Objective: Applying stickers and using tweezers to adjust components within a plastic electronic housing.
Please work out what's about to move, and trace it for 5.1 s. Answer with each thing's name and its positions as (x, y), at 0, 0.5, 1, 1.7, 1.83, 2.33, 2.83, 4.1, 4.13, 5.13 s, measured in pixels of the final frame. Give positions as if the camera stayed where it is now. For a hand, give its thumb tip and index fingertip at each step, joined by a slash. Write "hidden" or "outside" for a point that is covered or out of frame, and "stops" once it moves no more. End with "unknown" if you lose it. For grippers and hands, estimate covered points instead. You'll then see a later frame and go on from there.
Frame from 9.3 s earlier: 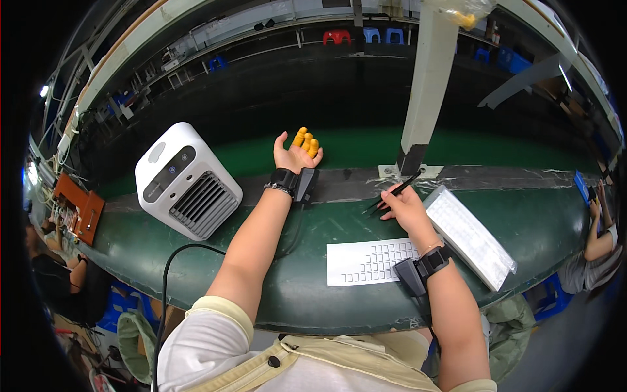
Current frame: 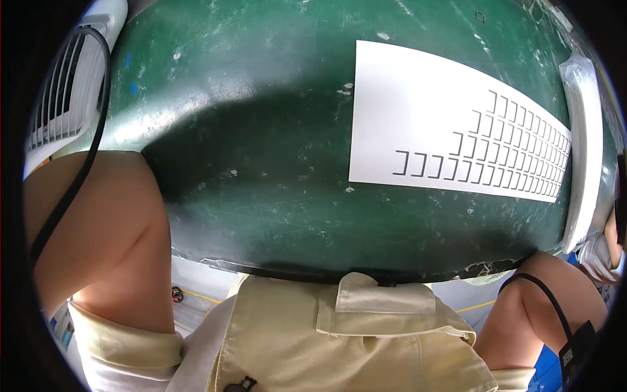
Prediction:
black tweezers: hidden hidden hidden (562, 40) (555, 39) hidden (576, 46) stops

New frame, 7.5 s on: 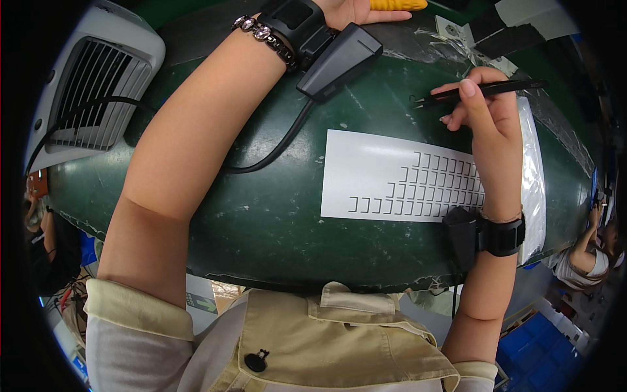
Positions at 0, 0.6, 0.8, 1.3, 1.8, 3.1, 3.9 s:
black tweezers: (478, 91) (481, 92) (480, 95) (484, 96) (484, 96) (476, 83) (461, 91)
right hand: (463, 83)/(465, 77) (461, 85)/(459, 81) (461, 87)/(461, 82) (469, 87)/(467, 81) (466, 87)/(463, 81) (466, 76)/(459, 76) (443, 84)/(448, 86)

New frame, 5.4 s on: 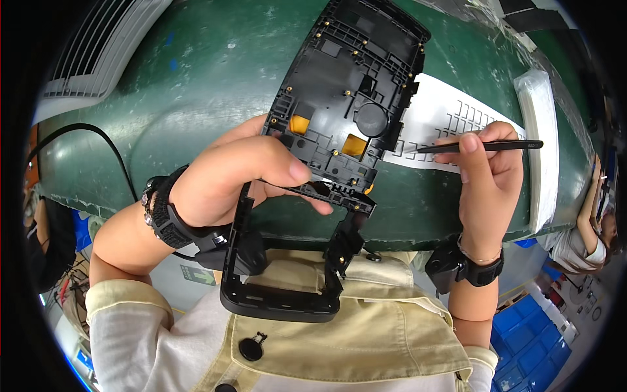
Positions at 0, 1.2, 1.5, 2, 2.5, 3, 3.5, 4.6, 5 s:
black tweezers: (475, 147) (473, 147) (469, 147) (488, 147) (442, 141) (435, 138) (429, 135) (451, 124) (526, 153)
black plastic housing: (328, 157) (326, 159) (324, 157) (325, 162) (333, 148) (327, 148) (327, 146) (310, 164) (319, 147)
left hand: (300, 159)/(345, 132) (296, 169)/(332, 157) (295, 165)/(331, 153) (318, 212)/(320, 67) (326, 233)/(358, 69) (325, 239)/(355, 67) (324, 235)/(355, 73) (285, 142)/(321, 76) (291, 135)/(342, 65)
right hand: (466, 132)/(480, 132) (465, 136)/(482, 134) (459, 135)/(476, 134) (505, 128)/(514, 115) (431, 117)/(477, 108) (434, 115)/(457, 105) (428, 112)/(452, 102) (505, 126)/(490, 99) (553, 159)/(539, 141)

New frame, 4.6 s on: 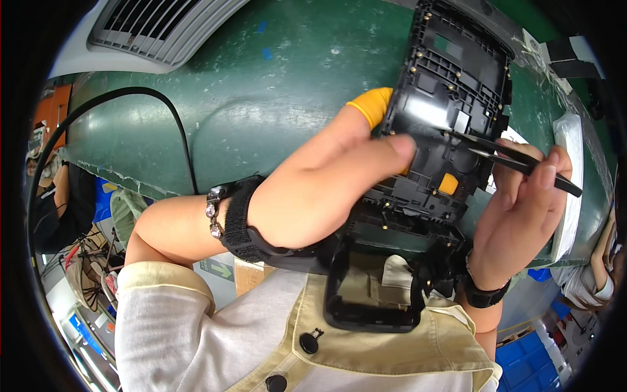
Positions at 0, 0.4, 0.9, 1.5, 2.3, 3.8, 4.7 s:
black tweezers: (514, 161) (559, 188) (563, 262) (559, 248) (567, 235) hidden (531, 142)
black plastic housing: (423, 176) (437, 164) (480, 35) hidden hidden hidden hidden
full white sticker sheet: hidden hidden hidden hidden hidden (570, 251) (505, 102)
left hand: (414, 155)/(423, 102) (435, 152)/(442, 98) (455, 17)/(457, 6) (560, 130)/(588, 113) (566, 160)/(595, 130) unknown
right hand: (551, 167)/(542, 145) (578, 194)/(569, 179) (576, 264)/(564, 257) (555, 244)/(554, 241) (561, 228)/(555, 236) (588, 292)/(589, 292) (536, 145)/(531, 107)

